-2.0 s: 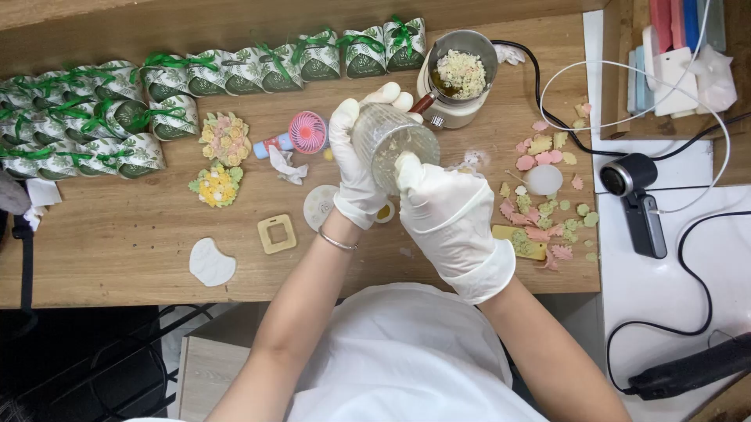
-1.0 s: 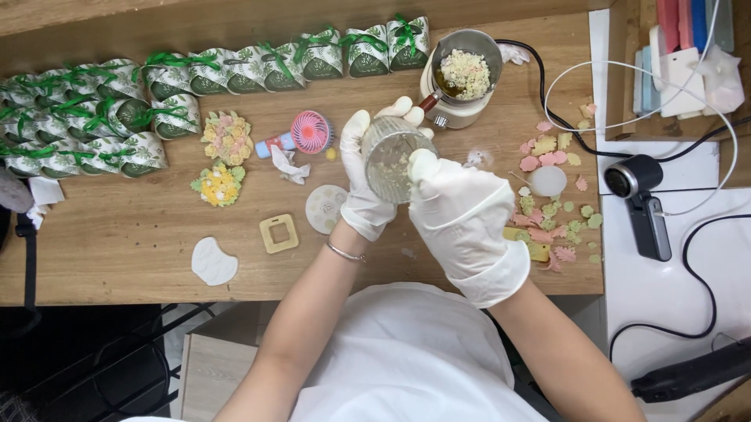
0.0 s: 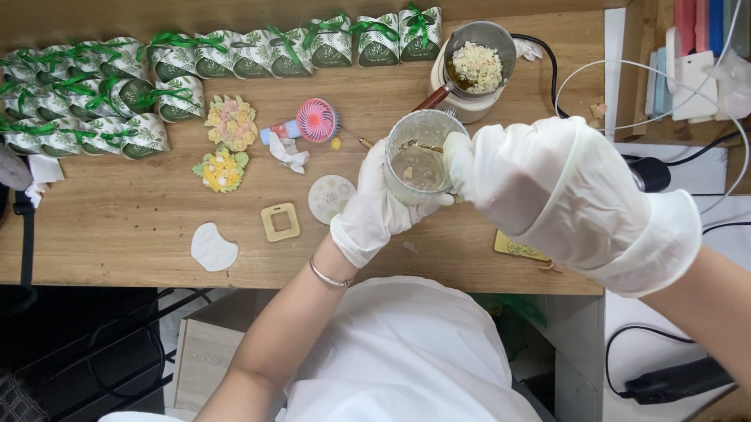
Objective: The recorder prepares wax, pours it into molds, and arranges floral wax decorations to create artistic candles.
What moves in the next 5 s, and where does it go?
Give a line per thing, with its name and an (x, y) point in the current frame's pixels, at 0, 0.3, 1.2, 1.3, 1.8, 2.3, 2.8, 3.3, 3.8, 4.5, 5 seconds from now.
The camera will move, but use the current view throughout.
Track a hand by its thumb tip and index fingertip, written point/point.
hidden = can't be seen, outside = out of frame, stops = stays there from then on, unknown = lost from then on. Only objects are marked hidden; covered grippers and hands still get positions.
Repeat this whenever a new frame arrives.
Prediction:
ribbed clear glass cup: (425, 157) (425, 183) (429, 221) (425, 223) (425, 215) (414, 227) (399, 206) (390, 197) (389, 185) (410, 215) (416, 229)
thin gold metal spoon: (427, 148) (438, 177) (430, 207) (430, 211) (438, 205) (425, 214) (424, 214) (419, 202) (414, 188) (428, 222) (429, 225)
left hand: (400, 131)/(445, 129) (399, 158)/(444, 171) (402, 182)/(435, 192) (401, 186)/(432, 200) (396, 184)/(423, 194) (379, 175)/(423, 184) (337, 167)/(381, 150) (328, 177)/(356, 152) (343, 168)/(360, 150) (379, 158)/(411, 166) (403, 175)/(419, 189)
right hand: (492, 166)/(496, 161) (495, 204)/(520, 197) (470, 227)/(475, 221) (479, 230)/(482, 217) (491, 236)/(477, 202) (465, 243)/(472, 243) (460, 251)/(453, 210) (438, 254)/(433, 201) (432, 216)/(445, 222) (461, 248)/(435, 237) (473, 238)/(440, 239)

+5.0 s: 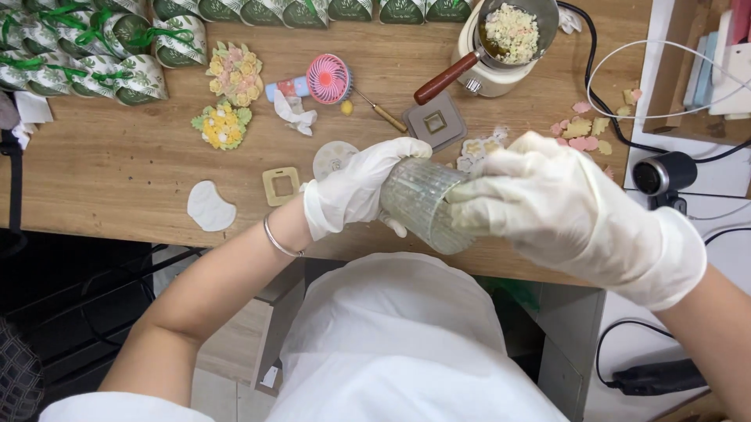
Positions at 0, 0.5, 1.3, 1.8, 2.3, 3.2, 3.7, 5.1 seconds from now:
ribbed clear glass cup: (427, 204) (422, 181) (419, 157) (427, 173) (429, 179) (435, 180) (437, 227) (439, 166)
thin gold metal spoon: (449, 200) (443, 192) (443, 181) (440, 186) (437, 190) (436, 185) (449, 221) (424, 181)
left hand: (418, 143)/(433, 160) (402, 120)/(421, 135) (391, 85)/(423, 110) (403, 105)/(425, 116) (411, 116)/(428, 136) (418, 140)/(443, 176) (427, 183)/(441, 215) (402, 112)/(457, 85)
right hand: (496, 218)/(462, 217) (502, 211)/(475, 209) (521, 236)/(488, 215) (493, 232)/(463, 206) (490, 261)/(472, 239) (522, 262)/(474, 209) (515, 246)/(482, 215) (435, 221)/(432, 215)

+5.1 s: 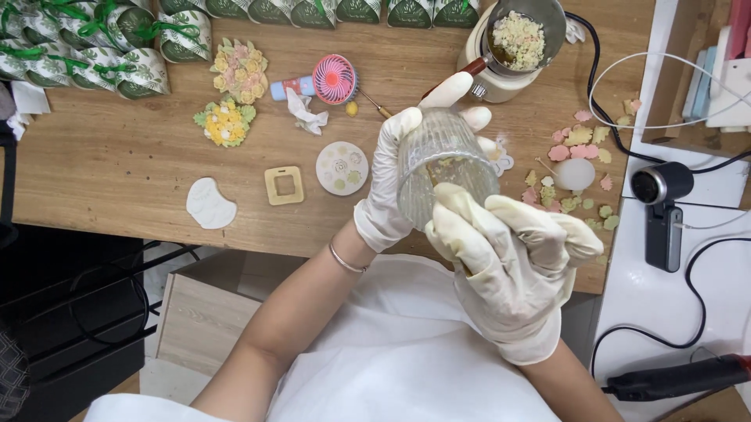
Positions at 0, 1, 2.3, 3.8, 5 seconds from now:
ribbed clear glass cup: (444, 168) (431, 159) (454, 123) (485, 32) (465, 18)
thin gold metal spoon: (432, 182) hidden (537, 160) (597, 21) hidden
left hand: (409, 112)/(463, 88) (386, 113)/(431, 83) (393, 80)/(449, 37) (419, 11)/outside outside
right hand: (441, 221)/(440, 215) (459, 198)/(446, 191) (510, 137)/(510, 137) (612, 5)/(605, 3) (579, 34)/(579, 33)

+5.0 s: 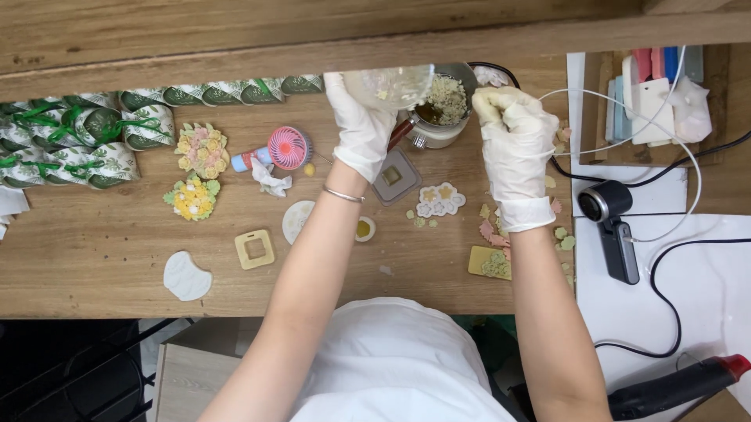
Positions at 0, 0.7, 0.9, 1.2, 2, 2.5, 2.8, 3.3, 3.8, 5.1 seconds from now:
ribbed clear glass cup: (391, 88) (397, 104) (404, 103) (400, 107) (382, 91) (414, 84) (429, 80) (399, 86) hidden (409, 87)
thin gold metal spoon: hidden (414, 114) (431, 109) (454, 102) (510, 86) (492, 88) (515, 89) (504, 84) (494, 80) (436, 93)
left hand: (326, 56)/(360, 35) (351, 54)/(404, 51) (339, 50)/(408, 43) (364, 58)/(405, 50) (367, 67)/(372, 54) (365, 60)/(352, 54) (390, 60)/(378, 53) (361, 71)/(360, 58) (395, 54)/(394, 45) (361, 28)/(387, 22)
right hand: (479, 98)/(479, 98) (414, 126)/(424, 127) (420, 101)/(431, 94) (442, 91)/(450, 92) (529, 79)/(526, 75) (500, 72)/(501, 77) (510, 74)/(509, 78) (491, 84)/(493, 80) (498, 84)/(506, 80) (449, 109)/(452, 111)

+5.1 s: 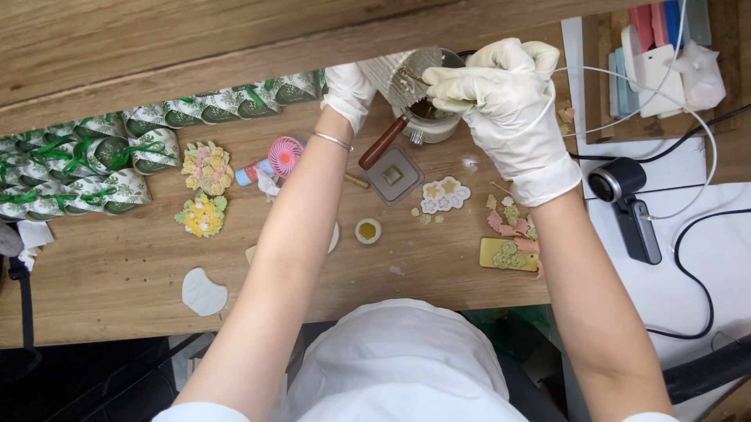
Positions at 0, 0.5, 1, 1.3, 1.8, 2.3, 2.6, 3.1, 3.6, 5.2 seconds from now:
ribbed clear glass cup: (401, 79) (391, 81) (380, 83) (404, 83) (399, 84) (393, 85) (404, 78) (404, 78) (394, 91) (326, 103)
thin gold metal spoon: (419, 81) (455, 87) (431, 79) (416, 74) hidden hidden hidden hidden hidden (455, 102)
left hand: (347, 25)/(373, 16) (334, 33)/(358, 18) (326, 39)/(365, 22) (390, 53)/(386, 41) (401, 50)/(398, 35) (375, 89)/(372, 72) (364, 105)/(362, 85) (366, 113)/(363, 93) (362, 123)/(358, 102) (311, 73)/(361, 63)
right hand: (434, 97)/(437, 99) (467, 110)/(466, 107) (408, 109)/(404, 91) (445, 107)/(429, 106) (465, 135)/(456, 131) (444, 99)/(437, 105) (436, 105)/(435, 107) (449, 97)/(441, 94) (456, 112)/(441, 113) (460, 110)/(465, 102)

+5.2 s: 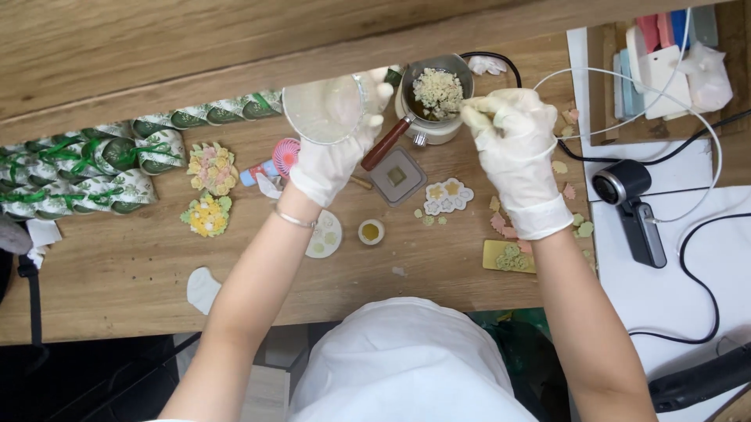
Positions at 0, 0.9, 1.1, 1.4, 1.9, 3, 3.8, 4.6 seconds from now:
ribbed clear glass cup: (330, 108) (275, 278) (292, 282) (313, 278) (334, 288) (320, 278) stops
thin gold metal spoon: (458, 107) (443, 111) (448, 98) (442, 116) (440, 110) (431, 85) hidden hidden
left hand: (315, 78)/(365, 69) (289, 312)/(296, 253) (321, 315)/(313, 262) (341, 303)/(321, 261) (359, 300)/(335, 257) (426, 151)/(430, 157) (423, 146)/(425, 164) (423, 146)/(425, 162)
right hand: (463, 114)/(468, 106) (447, 121)/(456, 117) (456, 102)/(462, 100) (451, 117)/(458, 115) (448, 112)/(455, 113) (441, 95)/(452, 86) (423, 105)/(429, 99) (425, 98)/(429, 88)

